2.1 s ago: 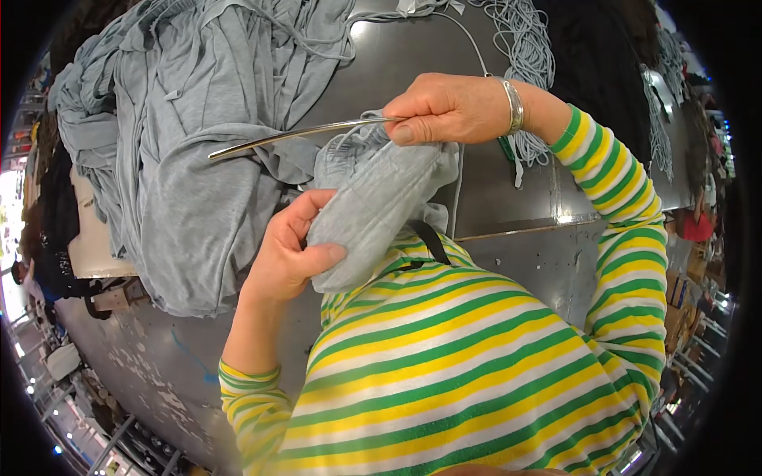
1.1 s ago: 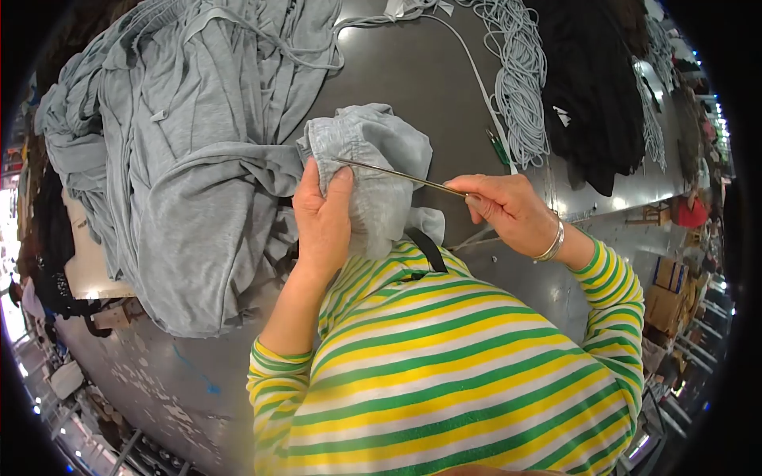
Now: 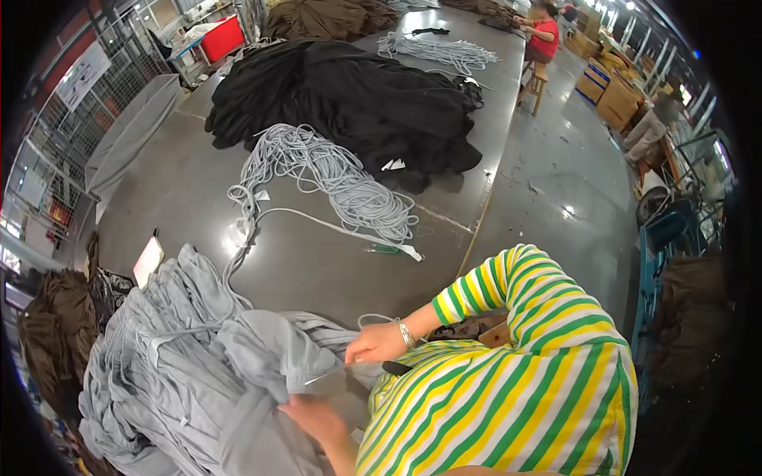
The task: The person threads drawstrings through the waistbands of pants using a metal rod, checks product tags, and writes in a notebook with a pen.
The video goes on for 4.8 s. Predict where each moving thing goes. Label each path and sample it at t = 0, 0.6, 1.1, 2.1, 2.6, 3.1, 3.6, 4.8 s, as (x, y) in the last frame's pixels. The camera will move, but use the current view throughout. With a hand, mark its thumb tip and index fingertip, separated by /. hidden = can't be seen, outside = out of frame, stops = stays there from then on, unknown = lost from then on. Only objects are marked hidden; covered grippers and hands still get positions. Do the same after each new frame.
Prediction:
gray sweatpants: (298, 369) (273, 374) (282, 376) (273, 385) (265, 396) (275, 396) (272, 395) (193, 428)
metal threading rod: (324, 375) (325, 353) (308, 368) (305, 367) hidden hidden hidden hidden
gray drawstring: (375, 317) (394, 360) (375, 366) (370, 367) (366, 370) hidden hidden (301, 429)
left hand: (292, 397)/(299, 378) (293, 359)/(289, 358) (272, 368)/(275, 366) (264, 376)/(276, 376) (245, 398)/(254, 400) (276, 393)/(278, 394) (264, 394)/(265, 392) (100, 397)/(105, 398)
right hand: (359, 361)/(352, 363) (355, 343)/(341, 347) (330, 355)/(316, 362) (305, 371)/(305, 360) (303, 367)/(283, 368) (305, 398)/(301, 391) (311, 387)/(291, 383) (167, 373)/(143, 369)

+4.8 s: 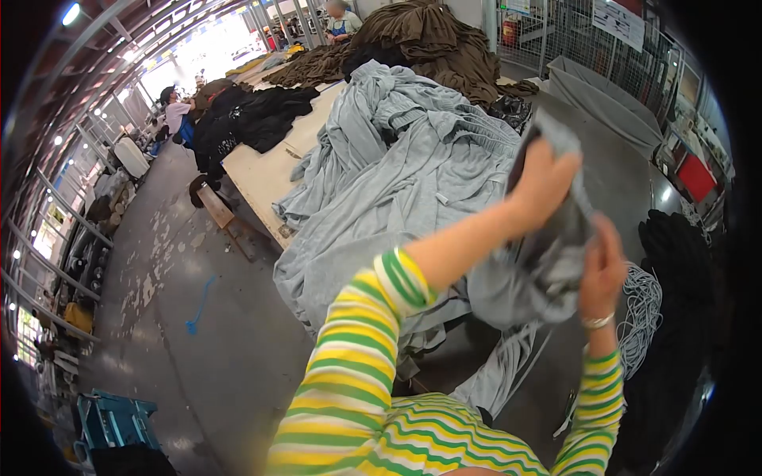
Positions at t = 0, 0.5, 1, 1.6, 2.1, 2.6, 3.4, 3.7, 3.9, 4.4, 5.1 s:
gray sweatpants: (536, 256) (484, 313) (484, 326) (496, 327) (500, 323) (500, 315) (520, 321) (523, 320) (527, 314) (540, 303) (524, 319)
left hand: (571, 162)/(570, 168) (482, 239)/(481, 231) (498, 300)/(502, 302) (469, 277)/(483, 277) (497, 291)/(500, 286) (502, 287)/(505, 290) (518, 304)/(518, 299) (509, 290)/(516, 295) (516, 296)/(523, 301) (530, 255)/(536, 237) (517, 311)/(514, 313)
right hand: (591, 250)/(594, 225) (526, 318)/(522, 306) (518, 332)/(513, 320) (525, 359)/(527, 337) (528, 344)/(531, 330) (525, 349)/(533, 328) (523, 342)/(525, 324) (523, 347)/(524, 328) (525, 345)/(529, 328) (559, 326)/(573, 311) (521, 357)/(525, 341)

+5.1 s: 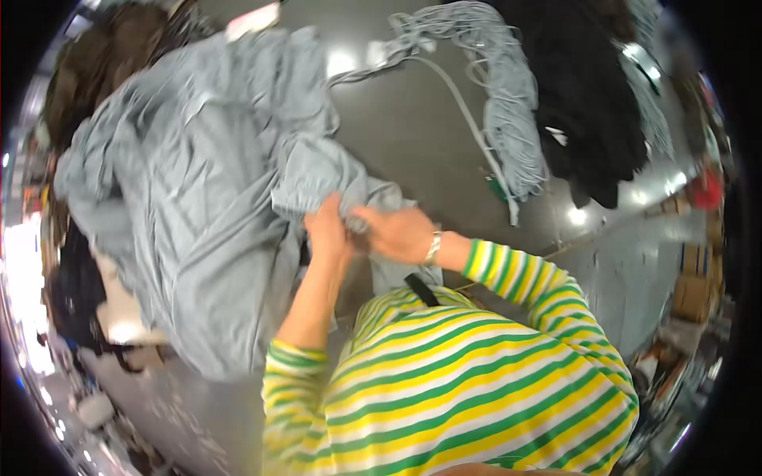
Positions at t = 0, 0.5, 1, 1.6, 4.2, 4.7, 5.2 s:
gray sweatpants: (339, 196) (332, 213) (249, 164) (313, 234) hidden (338, 260) (333, 251)
gray drawstring: hidden hidden (393, 270) (371, 207) hidden (390, 218) (379, 204)
left hand: (326, 195)/(328, 197) (282, 160)/(294, 165) (184, 104)/(191, 94) (348, 229)/(343, 224) unknown
right hand: (378, 234)/(364, 215) (377, 215)/(359, 195) (325, 168)/(298, 151) (375, 229)/(393, 238) unknown

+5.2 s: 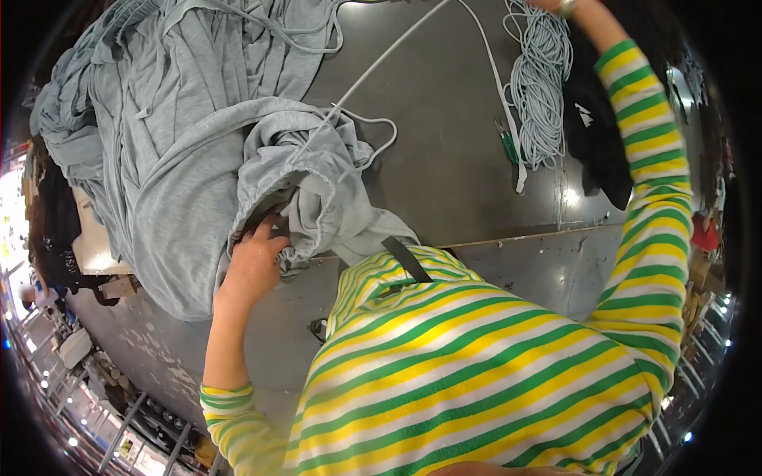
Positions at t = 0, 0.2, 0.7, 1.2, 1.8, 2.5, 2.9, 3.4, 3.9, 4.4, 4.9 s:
gray sweatpants: (313, 186) (311, 182) (308, 184) (285, 189) (273, 196) (381, 258) (364, 249) (358, 233) (352, 227) (334, 235) (303, 217)
metal threading rod: (415, 83) (415, 83) (400, 147) (519, 135) (450, 175) (565, 140) (545, 217) (548, 213) (552, 209) (533, 209) (515, 209)
gray drawstring: (374, 139) (370, 132) (381, 174) (425, 164) (351, 182) (455, 110) (458, 136) (408, 142) (447, 110) (396, 149) (401, 163)

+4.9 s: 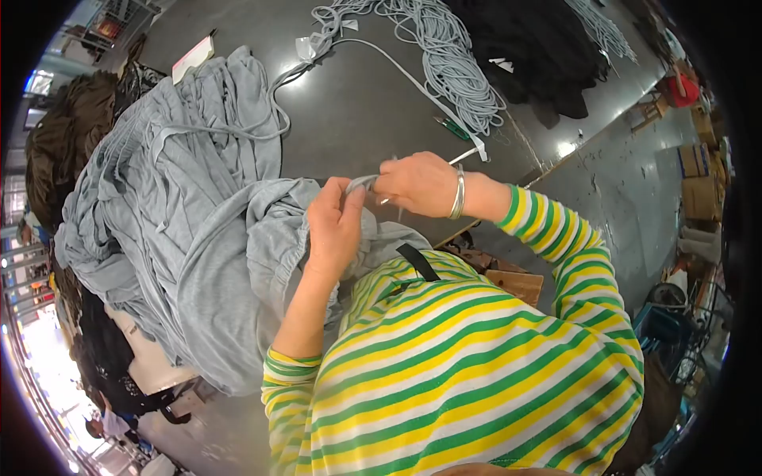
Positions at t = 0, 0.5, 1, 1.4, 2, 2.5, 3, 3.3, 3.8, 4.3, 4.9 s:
gray sweatpants: (298, 244) (288, 245) (290, 233) (272, 219) hidden (300, 57) (294, 85) (293, 84) (292, 86) (301, 88) (285, 91)
metal threading rod: (452, 162) (405, 165) (344, 182) hidden hidden hidden hidden hidden (380, 104) stops
gray drawstring: (363, 183) (383, 140) (281, 54) stops
gray fabric strip with white tag: (312, 48) (312, 48) (312, 48) (312, 48) (312, 48) (312, 48) (312, 48) (312, 48) (352, 70) (330, 82) (364, 77)
left hand: (358, 191)/(356, 192) (352, 204)/(346, 195) (346, 294)/(327, 269) (301, 334)/(275, 299) unknown
right hand: (385, 202)/(382, 192) (376, 108)/(367, 95) (297, 250)/(287, 243) (310, 24)/(296, 18) unknown

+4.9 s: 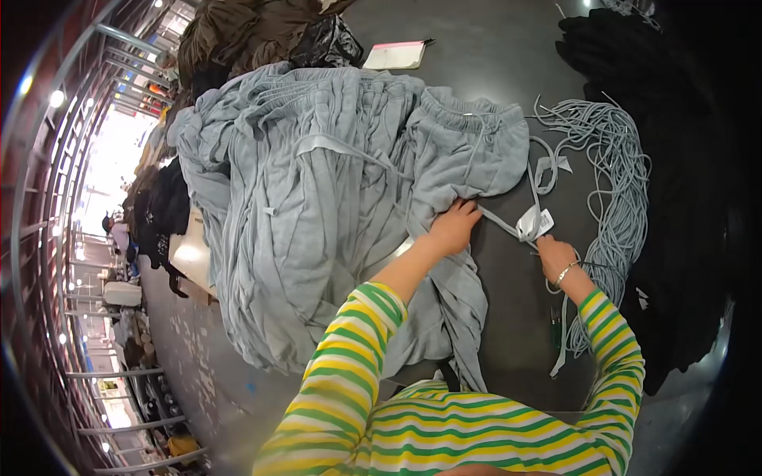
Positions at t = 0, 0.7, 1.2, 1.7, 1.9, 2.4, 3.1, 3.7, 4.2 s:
gray fabric strip with white tag: (532, 224) (539, 238) stops
white notebook with pink spine: (394, 56) (394, 56) (394, 56) (394, 56) (388, 57) (393, 52) (467, 290) (457, 363) (437, 311)
black pen: (426, 42) (426, 42) (426, 42) (426, 42) hidden hidden hidden (507, 309) hidden
left hand: (465, 228)/(479, 210) (411, 220)/(427, 212) (394, 192)/(403, 186) (389, 188)/(396, 183) (389, 190)/(395, 185) (394, 193)/(400, 191) (412, 184)/(419, 178) (450, 331)/(460, 336) (442, 329)/(461, 327)
right hand: (545, 254)/(544, 248) (467, 244)/(470, 241) (423, 90)/(426, 91) (431, 53)/(438, 52) (404, 46)/(415, 38) (408, 52)/(417, 54) (517, 302)/(519, 292) (499, 295)/(495, 301) (492, 293)/(493, 290)

